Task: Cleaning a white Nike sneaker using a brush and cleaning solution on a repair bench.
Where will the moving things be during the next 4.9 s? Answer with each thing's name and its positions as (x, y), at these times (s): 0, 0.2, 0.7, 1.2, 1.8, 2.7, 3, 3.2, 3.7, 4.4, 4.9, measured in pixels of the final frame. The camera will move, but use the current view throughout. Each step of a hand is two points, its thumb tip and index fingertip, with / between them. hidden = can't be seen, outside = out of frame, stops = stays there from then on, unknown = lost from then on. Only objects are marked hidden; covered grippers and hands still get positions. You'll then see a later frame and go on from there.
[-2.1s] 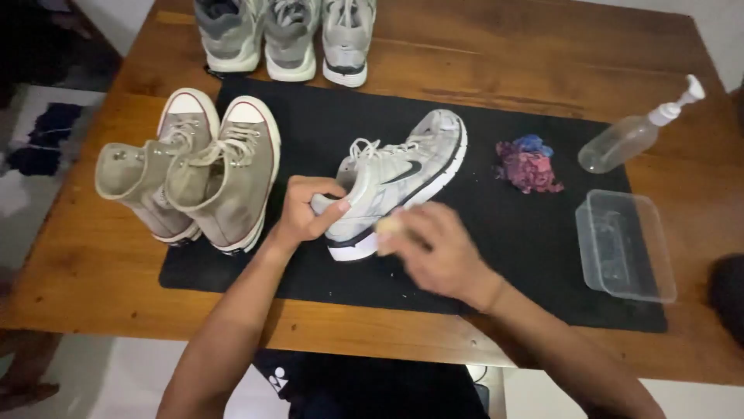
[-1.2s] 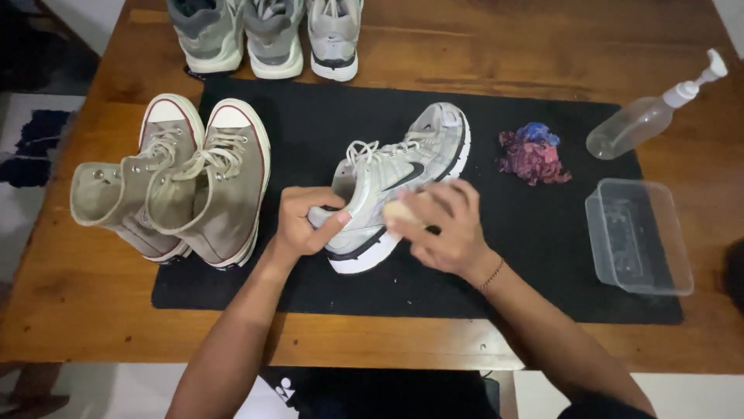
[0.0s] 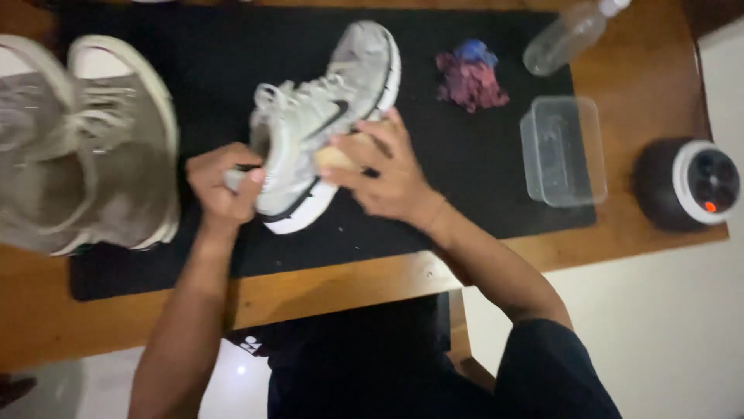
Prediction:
white Nike sneaker: (321, 128) (326, 127) (321, 124) (319, 124) (317, 124) (313, 128) (316, 130) (315, 133) (313, 130) (310, 119) (301, 133)
wooden shoe brush: (342, 159) (323, 187) (335, 176) (327, 186) (319, 195) (329, 170) (347, 145) (330, 179) (338, 169) (339, 166) (593, 128)
left hand: (265, 171)/(262, 167) (265, 166)/(260, 166) (269, 166)/(262, 165) (266, 166)/(262, 166) (265, 158)/(261, 163) (263, 164)/(261, 164) (268, 167)/(263, 164) (271, 173)/(264, 167) (262, 173)/(257, 172) (259, 168)/(257, 164) (249, 202)/(245, 181)
right hand: (348, 188)/(321, 178) (333, 211)/(302, 206) (338, 195)/(322, 191) (346, 211)/(307, 211) (339, 214)/(305, 219) (343, 185)/(311, 183) (353, 162)/(327, 157) (339, 198)/(313, 203) (330, 187)/(317, 187) (345, 180)/(328, 181) (574, 139)/(587, 105)

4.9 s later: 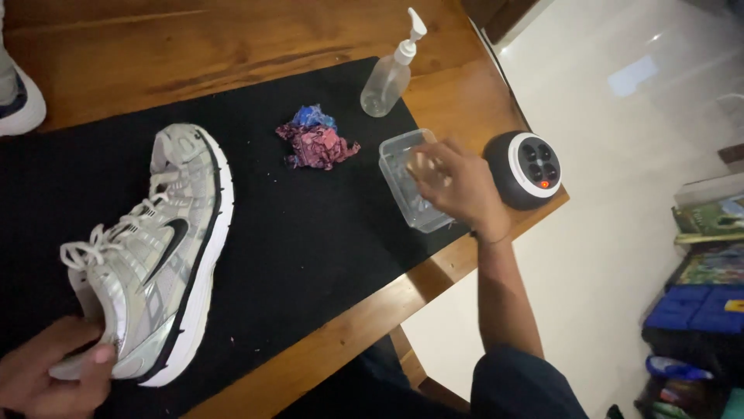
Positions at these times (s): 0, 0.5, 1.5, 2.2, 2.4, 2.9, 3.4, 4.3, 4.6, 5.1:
white Nike sneaker: (157, 254) (160, 258) (159, 282) (161, 292) (157, 293) (154, 295) (152, 290) (146, 292) (151, 291) (155, 287)
wooden shoe brush: (427, 170) (416, 179) (185, 327) (201, 348) (206, 285) (188, 376) (182, 343) (203, 354) (206, 302) (223, 239)
left hand: (111, 359)/(100, 335) (111, 338)/(109, 334) (108, 342)/(115, 347) (120, 353)/(123, 358) (115, 355)/(115, 360) (111, 357)/(117, 359) (82, 364)/(118, 358) (79, 361)/(110, 360) (83, 353)/(116, 356) (85, 352)/(116, 358)
right hand: (416, 183)/(414, 153) (406, 177)/(403, 162) (201, 344)/(175, 346) (216, 345)/(203, 355) (223, 291)/(191, 299) (231, 388)/(189, 401) (196, 362)/(182, 365) (205, 375)/(200, 386) (217, 317)/(204, 322) (234, 252)/(213, 255)

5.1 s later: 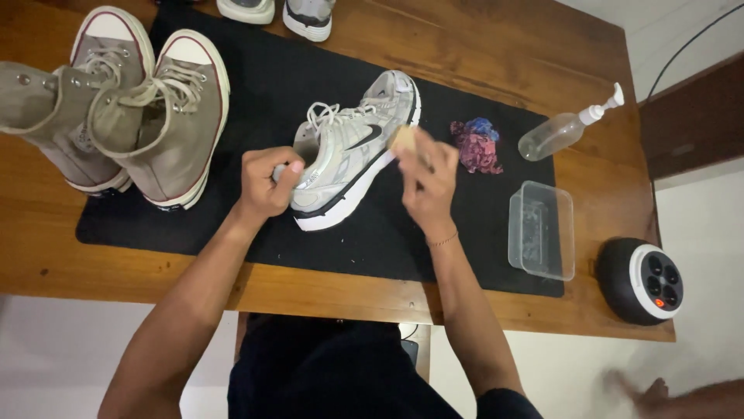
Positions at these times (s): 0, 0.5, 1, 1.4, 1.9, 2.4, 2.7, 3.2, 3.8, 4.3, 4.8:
wooden shoe brush: (407, 145) (377, 182) (404, 155) (383, 186) (400, 159) (571, 207) (545, 224) (543, 226) (531, 228) stops
right hand: (406, 159)/(394, 153) (371, 197)/(367, 193) (393, 172)/(398, 166) (375, 209)/(376, 201) (396, 173)/(394, 165) (558, 208)/(563, 205) (539, 218)/(540, 214) (533, 221)/(540, 212) (526, 226)/(529, 217) stops

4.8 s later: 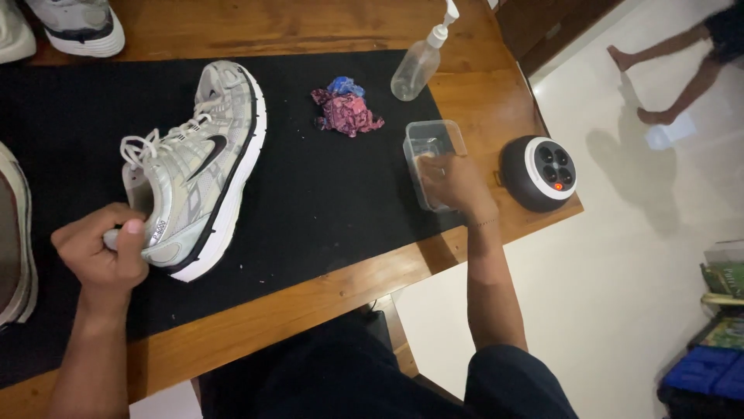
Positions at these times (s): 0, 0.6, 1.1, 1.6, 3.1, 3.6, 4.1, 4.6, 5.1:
white Nike sneaker: (198, 170) (196, 171) (195, 168) (192, 172) (185, 174) (183, 172) (180, 172) (187, 169) (188, 170)
wooden shoe brush: (429, 173) (473, 128) (224, 248) (231, 188) (243, 187) (226, 258) (229, 189) (229, 184) (236, 201)
left hand: (136, 216)/(146, 229) (147, 217)/(147, 230) (158, 217)/(151, 215) (152, 217)/(149, 219) (141, 214)/(148, 227) (131, 212)/(140, 227) (129, 211)/(142, 228) (136, 211)/(146, 228) (136, 212)/(146, 229)
right hand: (422, 173)/(420, 166) (463, 138)/(467, 117) (248, 260)/(212, 261) (256, 195)/(234, 185) (264, 207)/(239, 199) (241, 264)/(220, 274) (252, 200)/(226, 209) (248, 201)/(233, 201) (245, 222)/(229, 218)

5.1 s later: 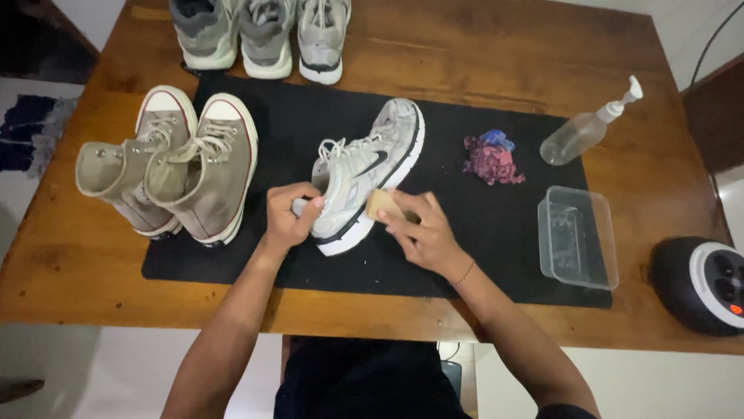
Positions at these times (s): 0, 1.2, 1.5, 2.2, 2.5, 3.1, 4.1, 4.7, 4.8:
white Nike sneaker: (364, 175) (360, 159) (356, 156) (376, 144) (379, 142) (379, 147) (368, 138) stops
wooden shoe brush: (387, 208) (405, 166) (404, 154) (451, 93) (439, 93) (464, 79) (419, 116) stops
crumpled pink and blue cloth: (492, 158) (492, 158) (492, 158) (492, 158) (492, 158) (492, 158) (446, 137) (407, 175) (387, 179)
left hand: (322, 194)/(321, 209) (314, 167)/(299, 166) (307, 151)/(293, 169) (339, 136)/(314, 145) (339, 147)/(325, 131) (339, 155)/(326, 141) (333, 137)/(318, 134) stops
right hand: (387, 227)/(378, 220) (410, 193)/(386, 188) (412, 187)/(389, 180) (455, 152)/(443, 139) (450, 160)/(435, 151) (451, 169)/(442, 151) (434, 138)/(430, 129) (390, 176)/(386, 171) (371, 181)/(367, 177)

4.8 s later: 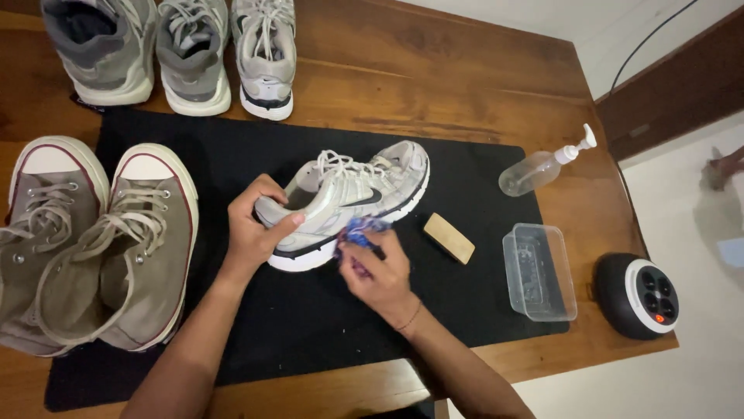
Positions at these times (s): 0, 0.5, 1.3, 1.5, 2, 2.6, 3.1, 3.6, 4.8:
white Nike sneaker: (345, 205) (335, 194) (336, 195) (336, 194) (333, 193) (339, 189) (334, 186) (332, 192) (341, 197)
crumpled pink and blue cloth: (362, 239) (367, 248) (260, 316) (294, 249) (421, 168) (315, 258) (324, 210) (356, 201) (383, 204)
left hand: (305, 212)/(285, 207) (292, 201)/(272, 202) (293, 205)/(276, 207) (294, 203)/(275, 206) (294, 200)/(278, 206) (294, 202)/(279, 206) (291, 201)/(276, 206) (289, 198)/(277, 205) (301, 207)/(283, 211)
right hand: (349, 250)/(345, 248) (363, 244)/(360, 240) (258, 337)/(253, 340) (292, 281)/(286, 276) (412, 173)/(409, 167) (304, 274)/(300, 275) (315, 228)/(322, 200) (345, 221)/(345, 217) (370, 214)/(366, 210)

